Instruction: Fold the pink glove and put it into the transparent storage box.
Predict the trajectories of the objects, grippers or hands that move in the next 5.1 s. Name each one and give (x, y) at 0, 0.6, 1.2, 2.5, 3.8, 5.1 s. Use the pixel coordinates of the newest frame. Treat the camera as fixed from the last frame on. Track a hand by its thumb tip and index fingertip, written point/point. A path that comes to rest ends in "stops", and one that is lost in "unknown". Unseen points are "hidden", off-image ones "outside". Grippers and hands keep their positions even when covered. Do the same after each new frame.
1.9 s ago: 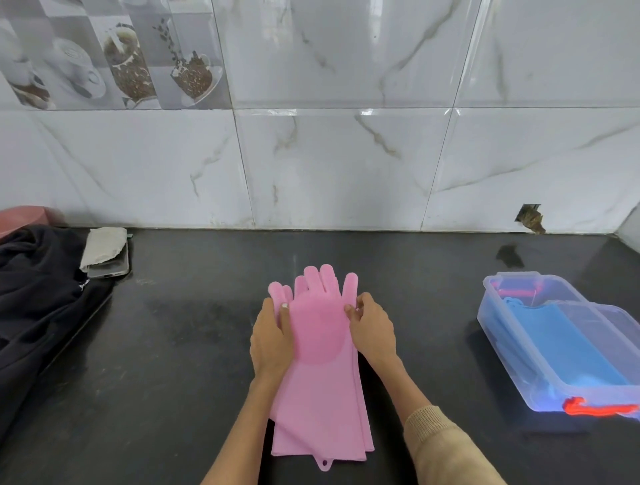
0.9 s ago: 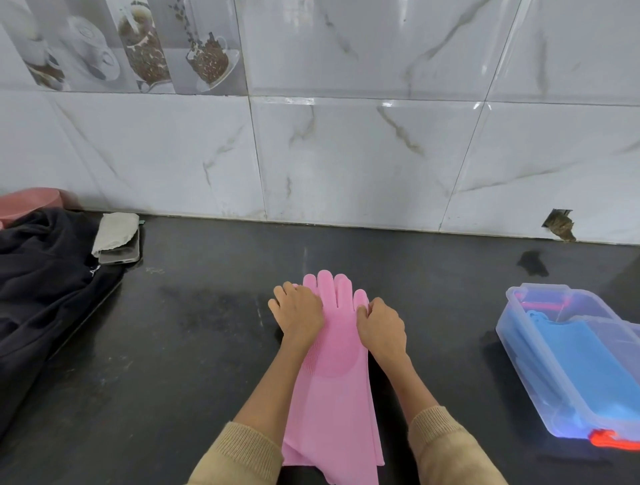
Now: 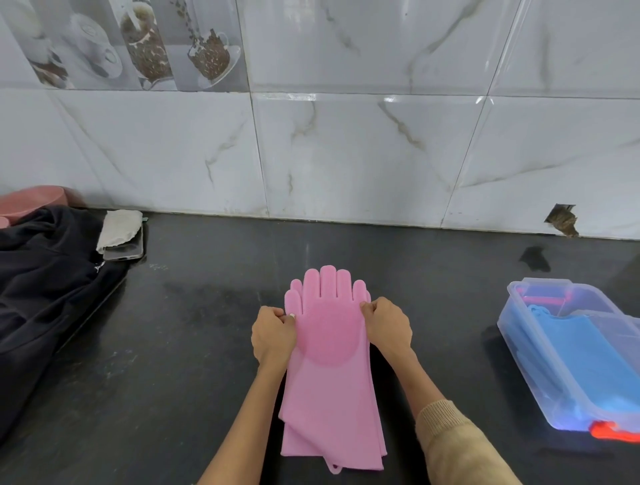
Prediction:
pair of pink rubber gloves: (331, 368) (333, 365) (332, 366) (332, 349) (334, 297) (591, 326)
left hand: (287, 314)/(283, 314) (296, 362)/(296, 378) (287, 392)/(275, 423) (301, 375)/(283, 374) (304, 270)/(293, 291) (545, 299)/(530, 286)
right hand: (367, 301)/(372, 317) (367, 357)/(371, 370) (373, 381)/(377, 395) (374, 378)/(373, 376) (351, 281)/(369, 299) outside/(636, 290)

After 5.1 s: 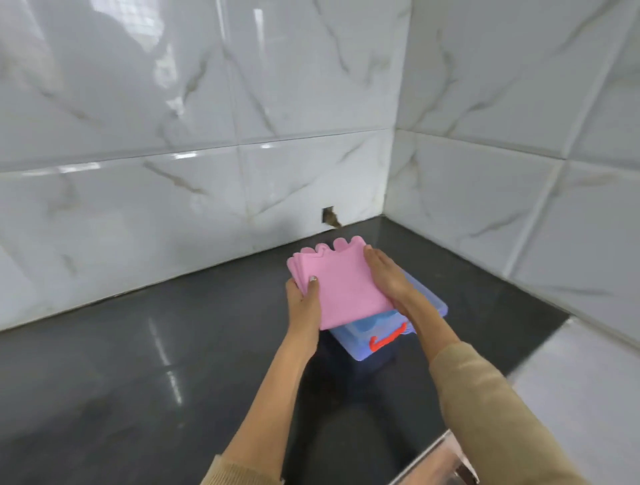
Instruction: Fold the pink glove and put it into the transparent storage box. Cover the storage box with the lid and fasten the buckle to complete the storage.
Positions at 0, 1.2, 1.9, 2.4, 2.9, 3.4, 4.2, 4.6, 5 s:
pair of pink rubber gloves: (340, 283) (152, 392) (150, 386) (154, 382) (165, 394) stops
transparent storage box with red buckles: (365, 315) (178, 409) (169, 405) stops
transparent plastic lid: (420, 298) (420, 298) (420, 298) (420, 298) (420, 298) (420, 298) (387, 307) (320, 285) (190, 373)
left hand: (315, 278)/(308, 273) (121, 382)/(102, 378) (128, 383)/(92, 357) (169, 379)/(136, 348) (119, 367)/(76, 336) (273, 299)/(251, 275) (382, 301)/(358, 288) (290, 282)/(280, 260) (136, 396)/(106, 367)
right hand: (366, 246)/(361, 250) (189, 332)/(186, 337) (185, 350)/(183, 317) (154, 387)/(142, 345) (179, 334)/(178, 291) (323, 312)/(331, 285) (427, 299)/(428, 291) (360, 289)/(361, 273) (242, 363)/(241, 337)

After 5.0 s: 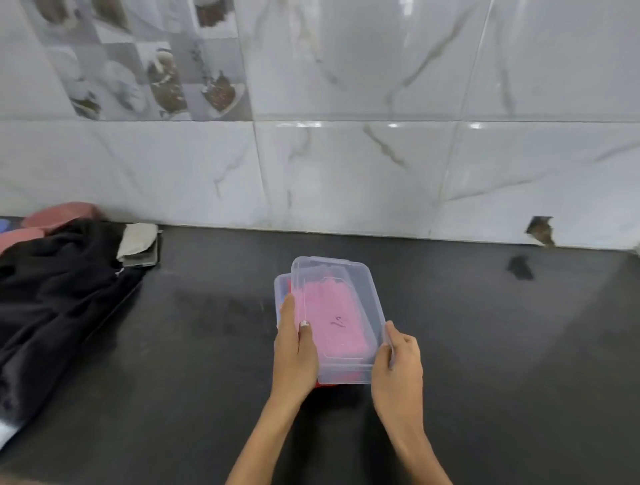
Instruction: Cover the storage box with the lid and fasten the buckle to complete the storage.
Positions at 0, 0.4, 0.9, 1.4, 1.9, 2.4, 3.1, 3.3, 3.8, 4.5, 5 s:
transparent plastic lid: (338, 320) (320, 324) (317, 320) (329, 349) stops
left hand: (303, 317)/(292, 285) (287, 328)/(288, 306) (286, 320)/(291, 299) (299, 280)/(299, 302) (300, 284)/(305, 299) (313, 276)/(303, 298) (311, 279)/(311, 278) (311, 278)/(312, 279) (304, 272)/(297, 264) (312, 415)/(307, 383) (302, 410)/(308, 384)
right hand: (386, 338)/(392, 314) (365, 328)/(369, 307) (358, 331)/(361, 311) (367, 287)/(357, 291) (365, 287)/(358, 295) (355, 277)/(357, 304) (354, 279)/(353, 277) (354, 278)/(354, 277) (362, 279)/(354, 283) (353, 415)/(356, 386) (358, 413)/(356, 387)

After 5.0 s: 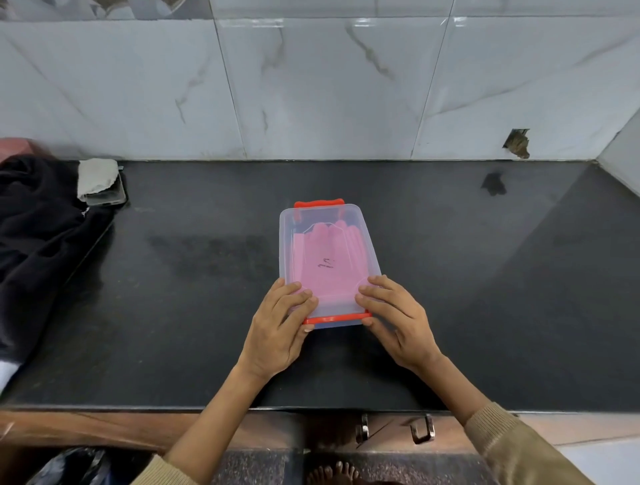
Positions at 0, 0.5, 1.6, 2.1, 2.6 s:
pair of pink rubber gloves: (329, 265) (329, 265) (355, 254) (437, 257) (514, 260)
transparent storage box with red buckles: (329, 269) (329, 269) (356, 259) (435, 262) (510, 265)
transparent plastic lid: (329, 262) (329, 262) (356, 250) (438, 253) (515, 256)
left hand: (311, 311)/(313, 291) (296, 289)/(294, 257) (322, 246)/(330, 250) unknown
right hand: (362, 309)/(358, 289) (393, 279)/(387, 248) (387, 242)/(375, 245) unknown

